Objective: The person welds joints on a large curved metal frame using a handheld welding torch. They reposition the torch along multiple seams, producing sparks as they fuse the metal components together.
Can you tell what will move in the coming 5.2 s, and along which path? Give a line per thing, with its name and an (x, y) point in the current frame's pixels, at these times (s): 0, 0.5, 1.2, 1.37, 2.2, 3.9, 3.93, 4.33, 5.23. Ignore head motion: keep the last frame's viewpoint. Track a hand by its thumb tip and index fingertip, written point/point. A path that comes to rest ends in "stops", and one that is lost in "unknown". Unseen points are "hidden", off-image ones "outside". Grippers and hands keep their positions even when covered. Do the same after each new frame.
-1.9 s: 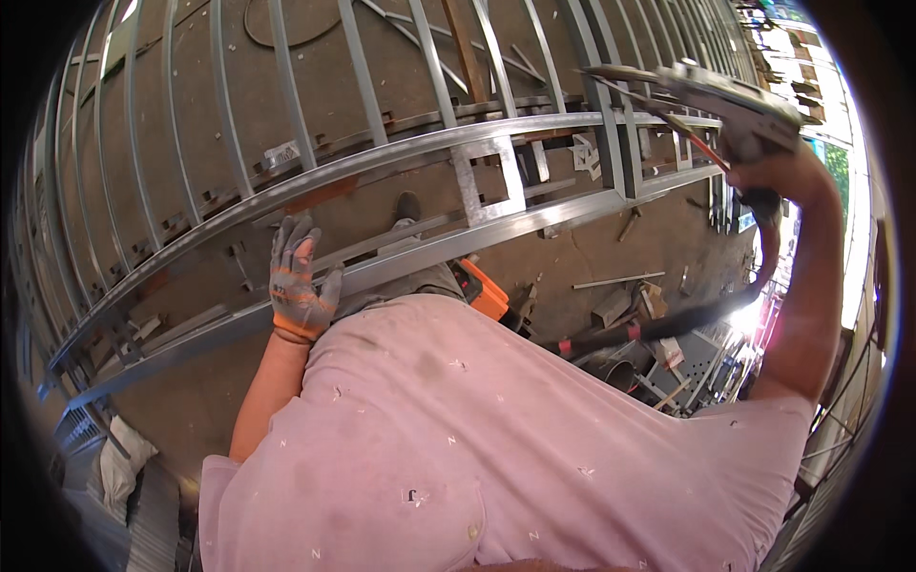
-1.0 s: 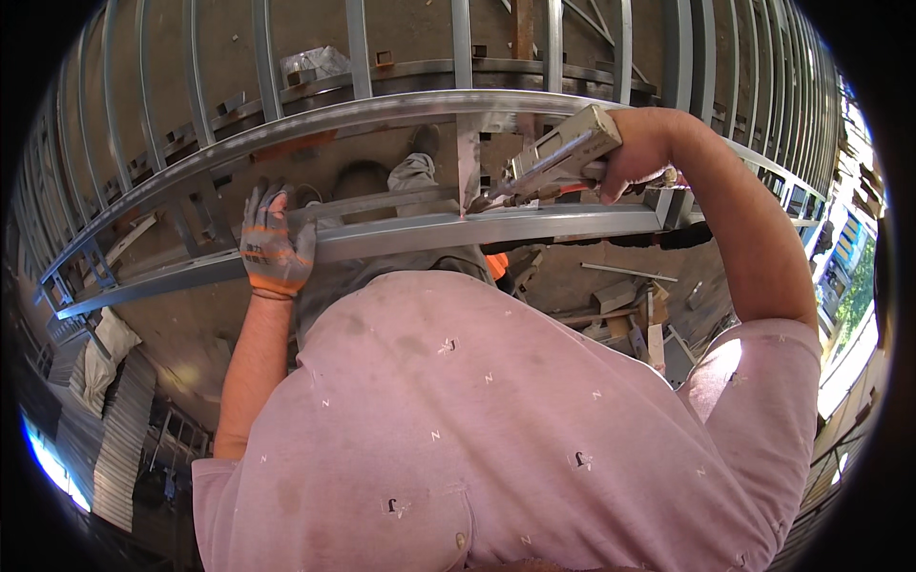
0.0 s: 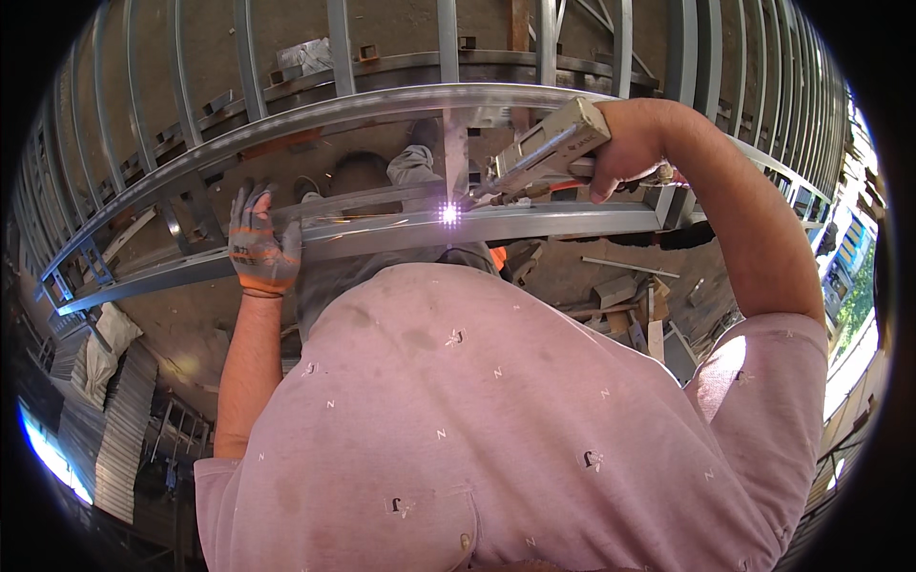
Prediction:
silver handheld welding torch: (548, 146) (549, 151) (556, 152) (557, 153) (612, 162) (619, 170) (619, 170) (643, 176) (503, 213)
left hand: (291, 221)/(273, 192) (289, 219)/(272, 193) (290, 218)/(273, 187) (288, 219)/(271, 190) (284, 222)/(270, 193) (280, 221)/(268, 192) (280, 221)/(267, 192) (284, 222)/(267, 191) (301, 231)/(292, 189)
right hand: (600, 205)/(565, 169) (602, 206)/(566, 170) (608, 209)/(574, 170) (609, 207)/(576, 169) (657, 215)/(628, 174) (662, 219)/(640, 177) (662, 220)/(640, 177) (672, 224)/(660, 182) (517, 237)/(531, 215)

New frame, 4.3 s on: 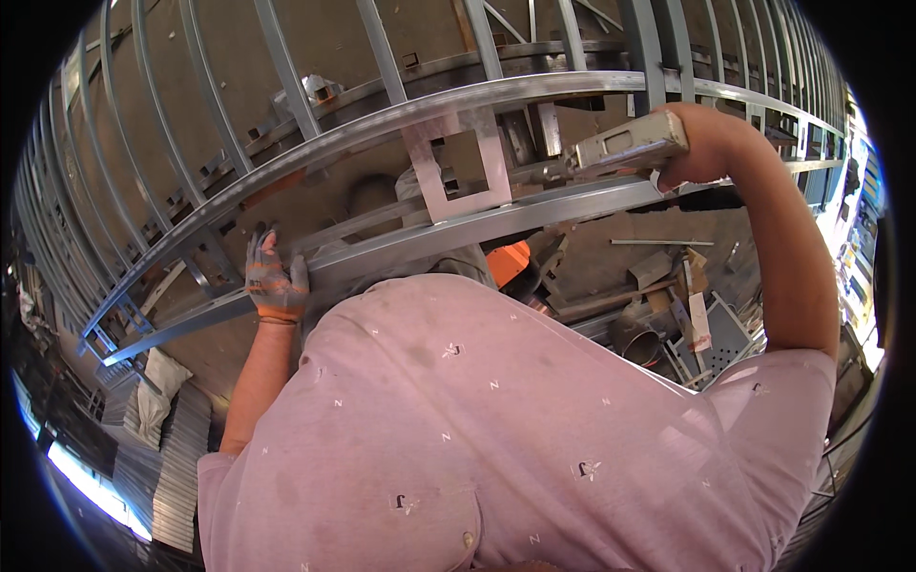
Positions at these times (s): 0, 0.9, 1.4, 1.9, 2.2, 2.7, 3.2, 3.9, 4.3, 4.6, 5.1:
silver handheld welding torch: (624, 146) (488, 213) (483, 209) (493, 208) (490, 208) (496, 206) (502, 206) (543, 208) (554, 198) stops
left hand: (295, 256)/(275, 232) (311, 262)/(294, 226) (313, 261)/(293, 226) (305, 258)/(293, 227) (307, 258)/(293, 227) (307, 258)/(294, 225) (310, 260)/(292, 225) (301, 260)/(290, 232) (302, 263)/(284, 234) stops
right hand: (665, 190)/(645, 148) (507, 234)/(514, 211) (510, 226)/(513, 214) (516, 222)/(525, 215) (513, 223)/(523, 215) (518, 224)/(526, 214) (524, 224)/(532, 213) (558, 229)/(565, 215) (566, 220)/(575, 206) (567, 220)/(580, 207) (569, 217)/(583, 207)

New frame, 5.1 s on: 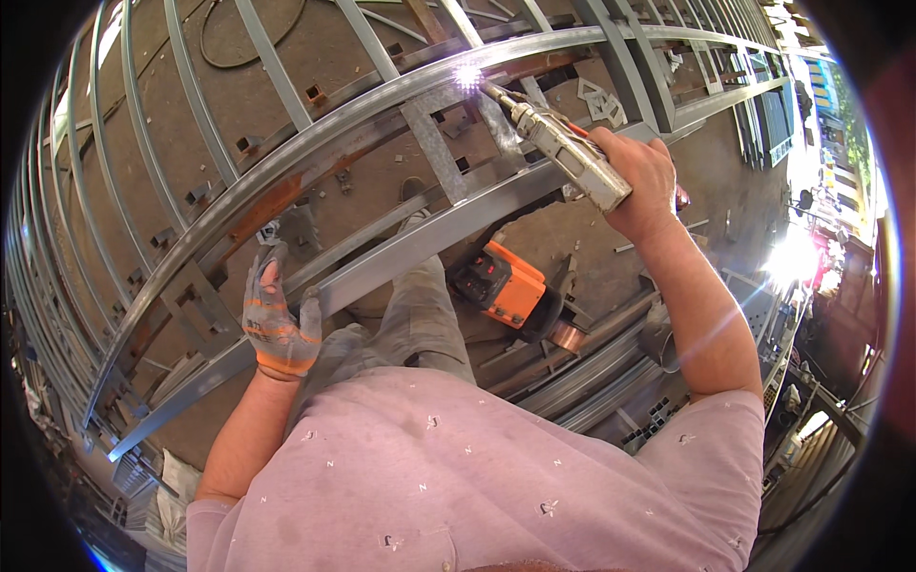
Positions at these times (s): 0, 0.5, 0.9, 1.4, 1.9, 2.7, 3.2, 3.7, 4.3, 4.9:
silver handheld welding torch: (570, 152) (574, 149) (578, 147) (605, 156) (633, 282) (591, 241) (642, 233) (671, 249) (669, 161) (625, 127)
left hand: (304, 295)/(278, 257) (302, 295)/(279, 257) (301, 294)/(279, 255) (302, 293)/(278, 255) (307, 294)/(285, 253) (302, 319)/(281, 267) (294, 320)/(281, 277) (570, 249)/(575, 222) (629, 296)/(624, 292) (629, 244)/(640, 239)
right hand: (586, 170)/(596, 154) (596, 170)/(602, 153) (603, 171)/(603, 151) (618, 186)/(619, 162) (626, 298)/(634, 271) (601, 247)/(607, 221) (633, 237)/(641, 218) (657, 252)/(659, 242) (650, 175)/(666, 157) (635, 161)/(635, 137)

